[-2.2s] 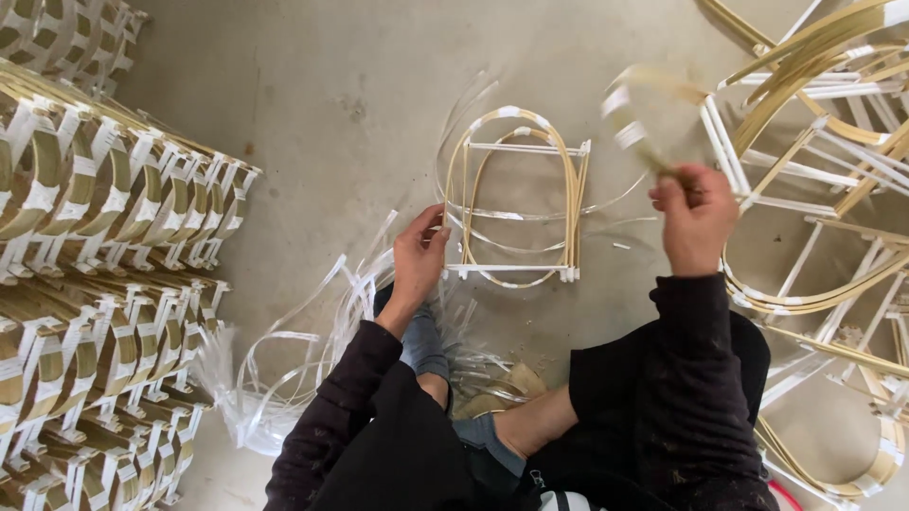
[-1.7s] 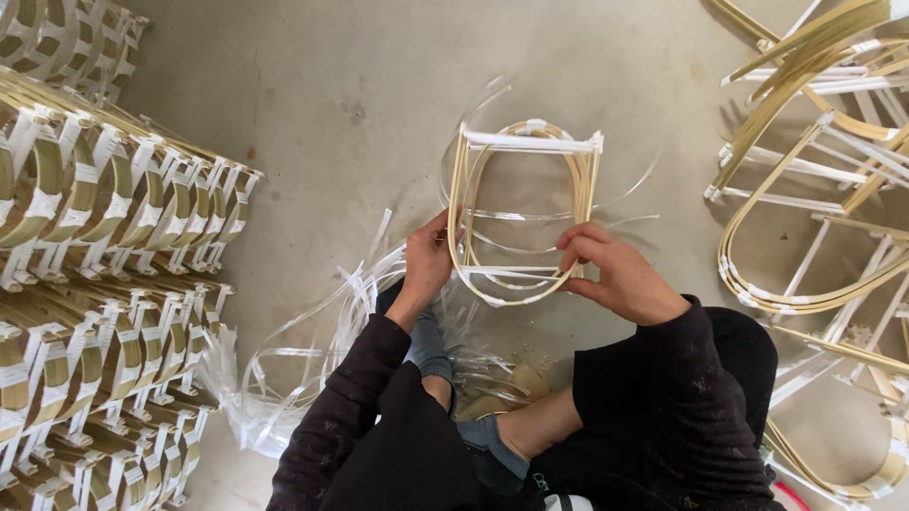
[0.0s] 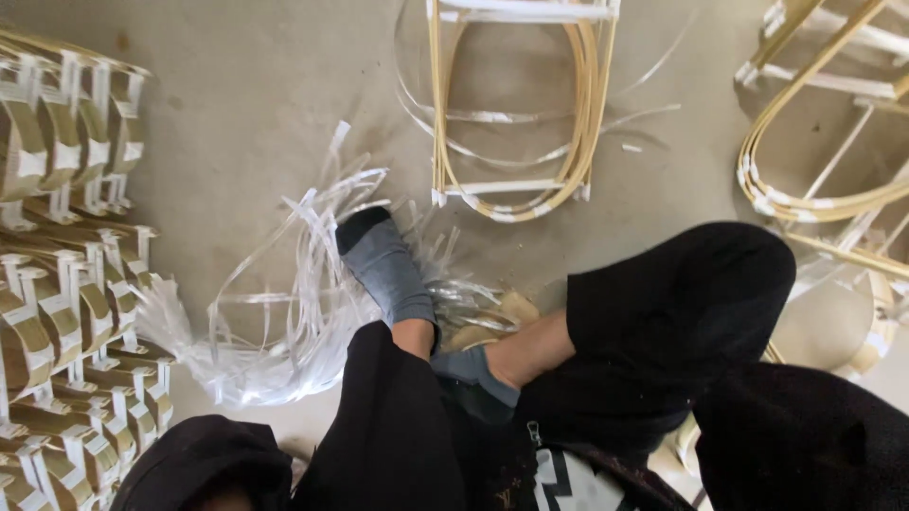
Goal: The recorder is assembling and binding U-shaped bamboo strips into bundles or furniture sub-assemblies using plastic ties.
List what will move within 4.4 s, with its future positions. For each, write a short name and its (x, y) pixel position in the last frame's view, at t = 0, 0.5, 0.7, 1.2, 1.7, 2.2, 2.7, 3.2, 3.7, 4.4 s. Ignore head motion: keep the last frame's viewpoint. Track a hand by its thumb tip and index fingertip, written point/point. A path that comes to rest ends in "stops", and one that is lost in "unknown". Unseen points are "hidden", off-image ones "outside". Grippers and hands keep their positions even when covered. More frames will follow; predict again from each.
bunch of U-shaped bamboo frames: hidden hidden hidden outside outside (404, 46) (429, 33) (397, 121) (517, 172) (174, 148)

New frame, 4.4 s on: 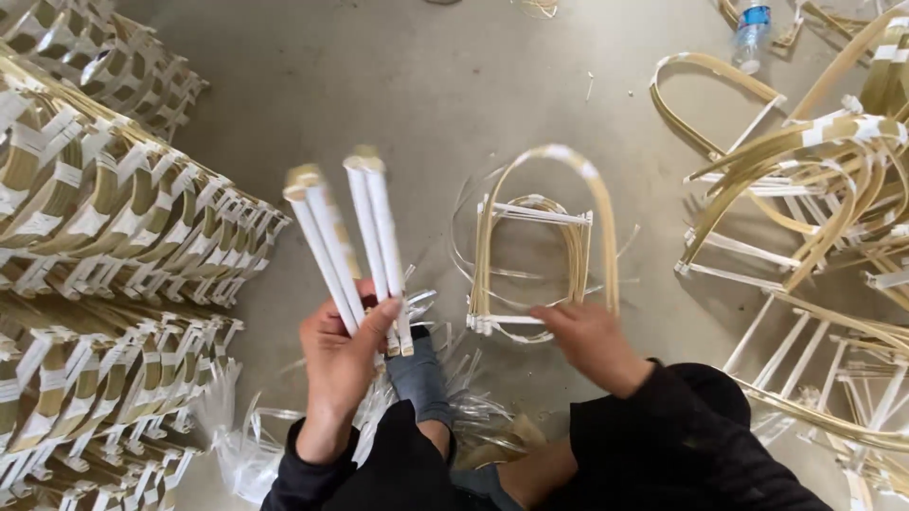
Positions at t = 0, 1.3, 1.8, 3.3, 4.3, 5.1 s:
bunch of U-shaped bamboo frames: (352, 248) (366, 203) (421, 228) hidden hidden hidden
U-shaped bamboo frame with white crossbar: (547, 241) (533, 272) hidden hidden hidden hidden
U-shaped bamboo frame with white crossbar: hidden (590, 222) (539, 271) hidden hidden hidden
U-shaped bamboo frame with white crossbar: hidden hidden hidden (855, 246) (538, 285) (533, 267)
left hand: (389, 305)/(385, 288) (396, 302)/(394, 278) (383, 307)/(363, 251) (455, 309)/(452, 278) (465, 262)/(483, 248) (489, 269)/(478, 226)
right hand: (558, 326)/(535, 310) (611, 283)/(605, 270) (595, 304)/(580, 274) (779, 256)/(784, 256) (630, 308)/(616, 294) (729, 237)/(726, 250)

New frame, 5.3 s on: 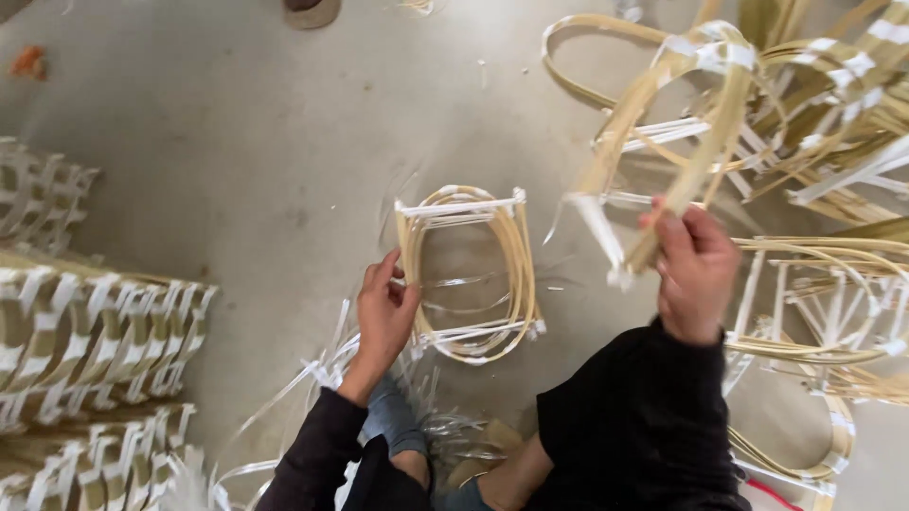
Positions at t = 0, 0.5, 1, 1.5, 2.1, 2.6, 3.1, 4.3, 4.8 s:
stack of U-shaped bamboo frames: (466, 274) (466, 274) (466, 274) (466, 274) (466, 274) (466, 274) (464, 264) (468, 246) (468, 246)
U-shaped bamboo frame with white crossbar: (665, 163) (484, 267) (473, 266) (473, 266) (473, 266) hidden hidden hidden hidden
U-shaped bamboo frame with white crossbar: hidden (668, 143) (668, 143) (660, 143) (522, 216) (460, 262) (460, 264) (470, 245) (470, 245)
small cluster of bamboo frames: hidden hidden (678, 108) (668, 108) (623, 187) stops
left hand: (414, 285)/(399, 250) (389, 276)/(404, 266) (419, 286)/(397, 249) (412, 288)/(389, 249) (373, 272)/(379, 249) (394, 283)/(386, 253) (409, 271)/(386, 237) (391, 334)/(392, 322) (387, 337)/(386, 322)
right hand: (667, 218)/(662, 203) (555, 249)/(528, 230) (587, 221)/(592, 199) (628, 196)/(630, 194) (608, 260)/(593, 246) (548, 227)/(514, 215) (547, 232)/(529, 210) (497, 344)/(494, 334) (494, 360)/(487, 350)

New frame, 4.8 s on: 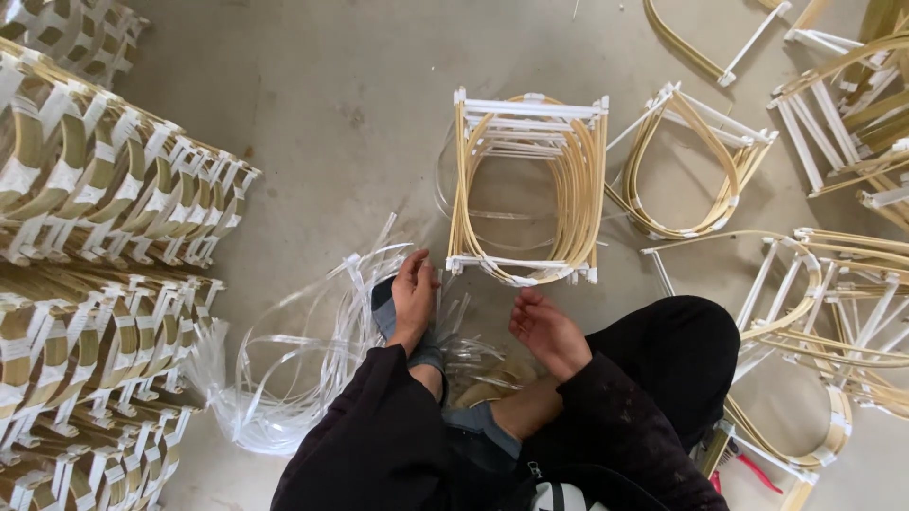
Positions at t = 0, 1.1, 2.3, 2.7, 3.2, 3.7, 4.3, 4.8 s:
clear plastic tie strip: (508, 247) (500, 240) (443, 196) (448, 177) (469, 175) (442, 165) (481, 181) (459, 184)
left hand: (427, 264)/(427, 249) (446, 208)/(440, 202) (426, 191)/(434, 186) (429, 187)/(433, 177) (417, 193)/(423, 185) (447, 182)/(460, 161) (480, 195)/(488, 181) (433, 195)/(445, 189)
right hand: (531, 306)/(525, 295) (576, 209)/(549, 192) (511, 204)/(519, 198) (479, 167)/(477, 167) (542, 149)/(528, 147) (464, 175)/(443, 162) (486, 200)/(477, 185) (497, 172)/(495, 178)

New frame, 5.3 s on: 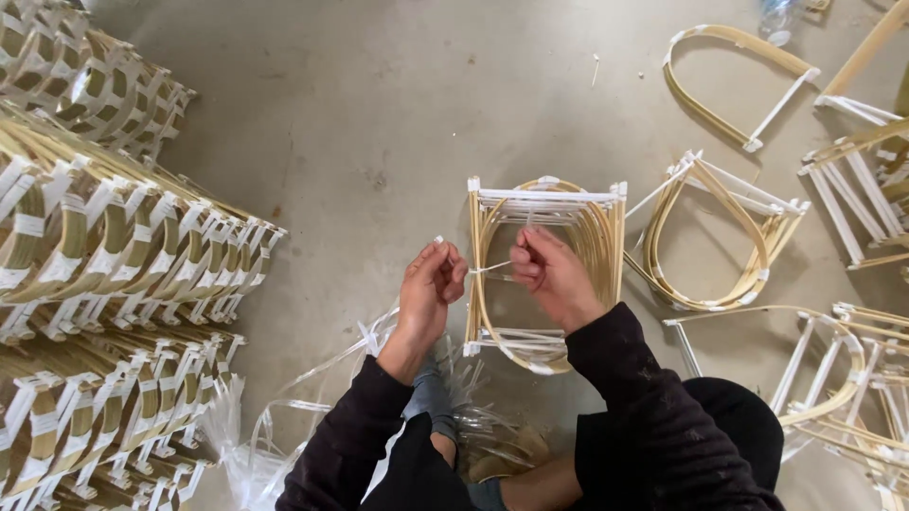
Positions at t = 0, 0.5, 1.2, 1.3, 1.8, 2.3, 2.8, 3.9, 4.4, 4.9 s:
clear plastic tie strip: (483, 270) (495, 248) (488, 248) (488, 246) (496, 247) (490, 249) (490, 243) hidden hidden hidden
clear plastic tie strip: hidden hidden hidden hidden hidden hidden hidden (569, 267) (570, 257) (644, 259)
left hand: (442, 243)/(451, 257) (446, 227)/(458, 246) (491, 258)/(486, 222) (488, 253)/(490, 243) (485, 253)/(487, 247) (484, 248)/(485, 242) (486, 248)/(478, 248) (539, 260)/(544, 251) (515, 258)/(524, 251) (496, 263)/(495, 262)
right hand: (529, 232)/(526, 244) (550, 215)/(537, 215) (502, 250)/(495, 243) (501, 248)/(494, 242) (508, 243)/(504, 228) (497, 258)/(493, 247) (506, 249)/(497, 234) (604, 250)/(599, 254) (623, 235)/(628, 242) (767, 235)/(757, 247)

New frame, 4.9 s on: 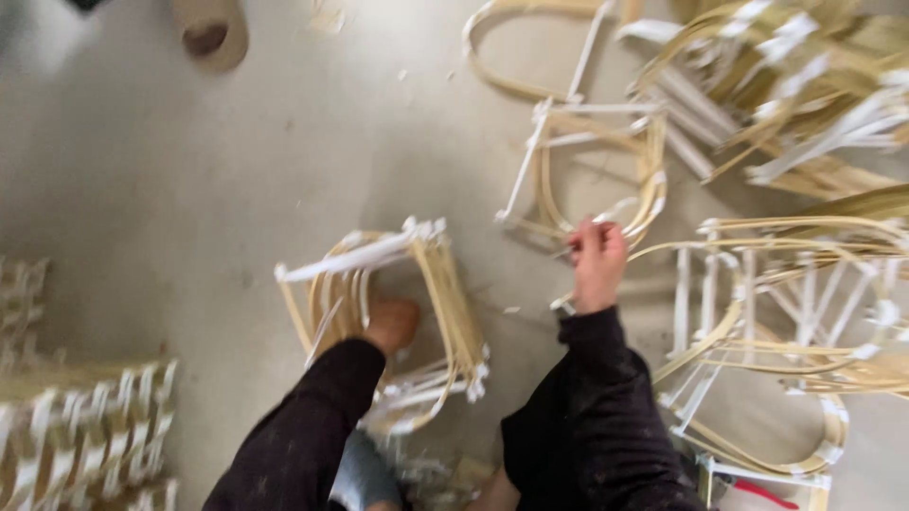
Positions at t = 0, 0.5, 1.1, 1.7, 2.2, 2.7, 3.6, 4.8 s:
clear plastic tie strip: (518, 273) (501, 276) (479, 275) (479, 294) (461, 303) (475, 298) (473, 303) (485, 276)
left hand: (405, 327)/(406, 325) (414, 319)/(405, 324) (460, 319)/(462, 279) (451, 323)/(467, 309) (456, 316)/(465, 310) (467, 340)/(476, 327) (452, 311)/(449, 344) (481, 294)/(470, 285)
right hand: (590, 219)/(588, 232) (571, 217)/(559, 231) (491, 281)/(493, 276) (485, 263)/(481, 248) (466, 312)/(467, 306) (483, 281)/(478, 291) (492, 229)/(490, 238) (492, 272)/(484, 271)

